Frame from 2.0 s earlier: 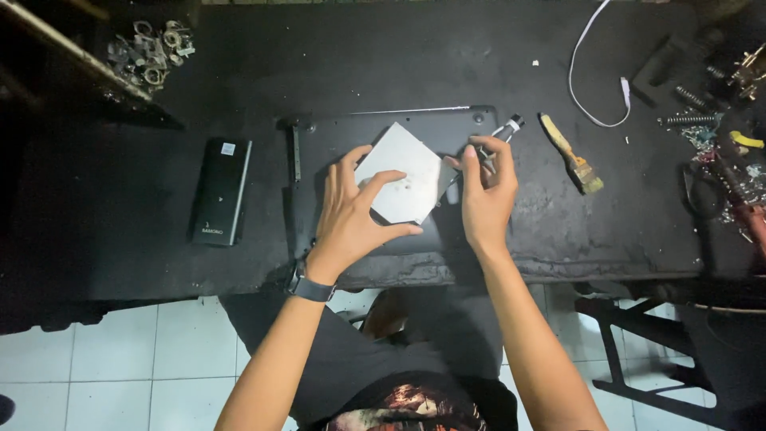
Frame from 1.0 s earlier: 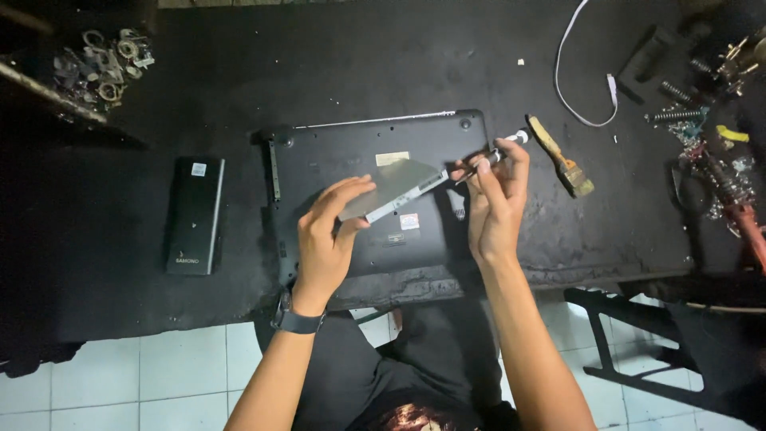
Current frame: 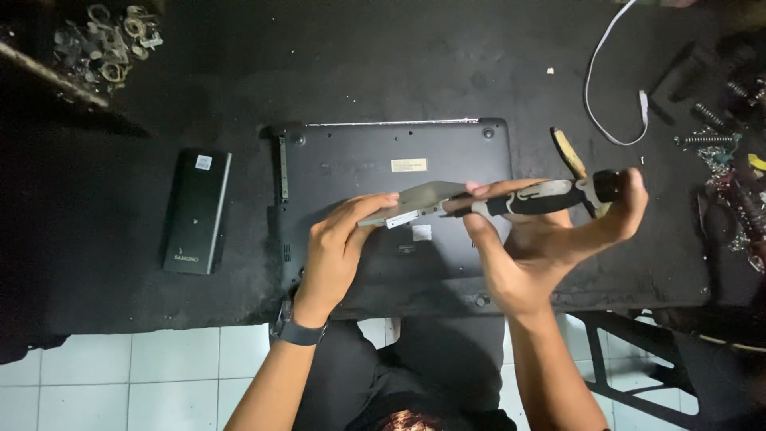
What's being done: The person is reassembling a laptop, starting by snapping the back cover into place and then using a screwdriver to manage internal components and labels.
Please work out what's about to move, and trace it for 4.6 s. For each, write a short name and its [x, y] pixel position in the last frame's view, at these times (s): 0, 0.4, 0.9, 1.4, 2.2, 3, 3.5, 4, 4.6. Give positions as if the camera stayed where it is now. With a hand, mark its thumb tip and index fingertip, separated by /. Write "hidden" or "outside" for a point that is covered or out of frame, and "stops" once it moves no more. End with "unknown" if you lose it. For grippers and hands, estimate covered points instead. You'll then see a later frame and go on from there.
slim optical disc drive: [414, 206] [413, 205] [406, 202] [404, 197] [403, 196] [401, 195] [400, 192] [399, 193] [412, 188]
black and white screwdriver: [533, 199] [527, 186] [478, 201] [476, 190] [476, 167] [477, 165] [493, 156] [503, 154] [473, 49]
right hand: [479, 200]/[641, 188] [467, 186]/[607, 162] [442, 205]/[512, 211] [444, 205]/[512, 205] [432, 192]/[514, 157] [436, 187]/[533, 147] [448, 178]/[552, 135] [456, 170]/[568, 126] [457, 52]/outside

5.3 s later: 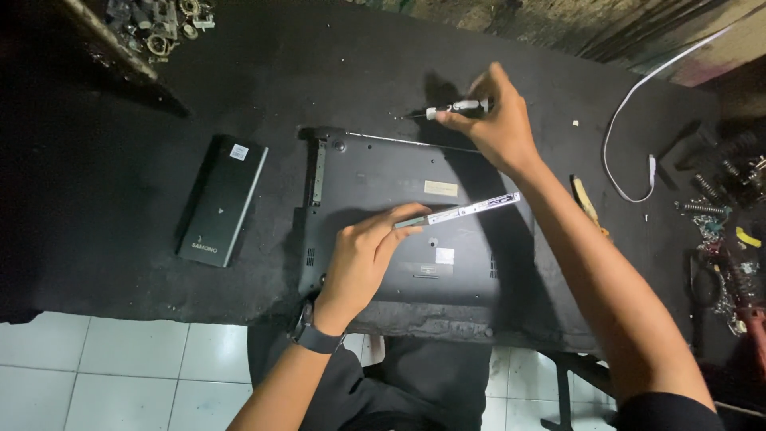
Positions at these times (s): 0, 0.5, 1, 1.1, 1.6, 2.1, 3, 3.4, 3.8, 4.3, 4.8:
black and white screwdriver: [455, 109] [444, 126] [450, 125] [463, 112] [691, 164] [577, 177] [557, 207] [548, 210] [527, 210] [527, 193] [531, 195]
right hand: [437, 108]/[489, 96] [444, 131]/[455, 136] [454, 136]/[437, 93] [475, 130]/[455, 93] [636, 200]/[633, 150] [536, 190]/[665, 136] [522, 211]/[620, 196] [496, 216]/[618, 194] [488, 219]/[575, 182] [480, 209]/[572, 159] [485, 214]/[582, 166]

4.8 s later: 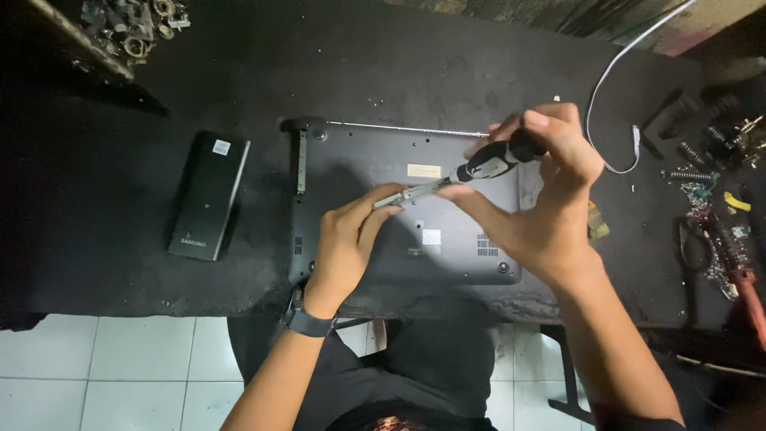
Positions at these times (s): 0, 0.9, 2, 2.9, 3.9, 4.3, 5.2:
slim optical disc drive: [424, 189] [426, 187] [436, 193] [443, 227] [438, 222] stops
black and white screwdriver: [491, 160] [502, 144] [482, 73] [457, 94] [477, 95] [475, 104] [443, 96]
small metal bracket: hidden hidden [432, 152] [427, 158] [424, 149] [420, 156] [373, 169]
left hand: [394, 207]/[404, 189] [392, 206]/[403, 189] [390, 208]/[403, 191] [395, 235]/[426, 228] [421, 181]/[417, 158] [414, 166]/[409, 165] [381, 176]/[384, 165]
right hand: [453, 185]/[530, 124] [457, 173]/[543, 102] [456, 99]/[513, 16] [436, 121]/[467, 57] [443, 114]/[506, 60] [434, 125]/[504, 67] [435, 86]/[473, 80]

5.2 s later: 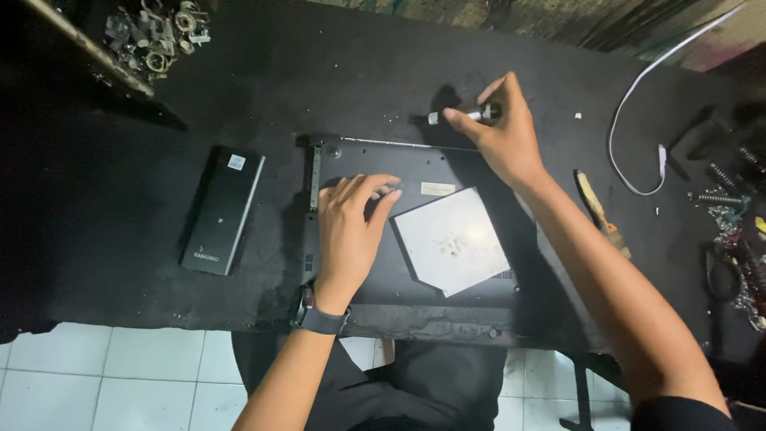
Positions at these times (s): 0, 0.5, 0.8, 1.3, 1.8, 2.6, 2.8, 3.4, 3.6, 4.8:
slim optical disc drive: [452, 242] [452, 242] [452, 242] [452, 242] [452, 242] [455, 247] [456, 246] [459, 241] [440, 222] [439, 229]
silver metal drive cover: [452, 242] [452, 242] [452, 242] [452, 242] [452, 242] [456, 248] [458, 247] [461, 242] [442, 223] [442, 230]
black and white screwdriver: [461, 115] [438, 131] [438, 132] [476, 160] [503, 377] [564, 270] [570, 272] [563, 270] stops
left hand: [395, 195]/[398, 185] [399, 195]/[396, 186] [399, 195]/[397, 187] [400, 201]/[402, 195] [440, 240]/[428, 202] [446, 249]/[429, 209] [438, 254]/[420, 222] [420, 253]/[409, 220] [427, 235]/[404, 198] [439, 256]/[414, 214]
right hand: [453, 105]/[493, 100] [448, 134]/[418, 123] [453, 143]/[413, 127] [474, 168]/[453, 127] [495, 382]/[482, 340] [552, 275]/[571, 254] [556, 271]/[574, 258] [490, 237]/[486, 224] [477, 214]/[470, 199] [440, 201]/[464, 183]

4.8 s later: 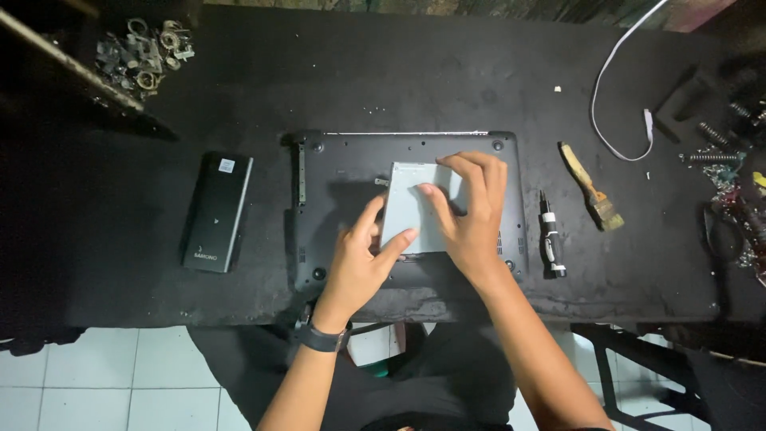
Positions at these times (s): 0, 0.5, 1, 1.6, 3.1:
slim optical disc drive: [423, 210] [424, 217] [416, 201] [419, 211] [423, 295]
silver metal drive cover: [423, 210] [423, 217] [427, 225] [592, 155] [532, 96]
left hand: [421, 234]/[396, 198] [379, 217]/[396, 242] [381, 215]/[397, 238] [370, 214]/[376, 236] [397, 289]/[398, 282]
right hand: [418, 181]/[438, 161] [426, 188]/[444, 172] [427, 196]/[446, 177] [640, 150]/[651, 135] [552, 178]/[553, 162]

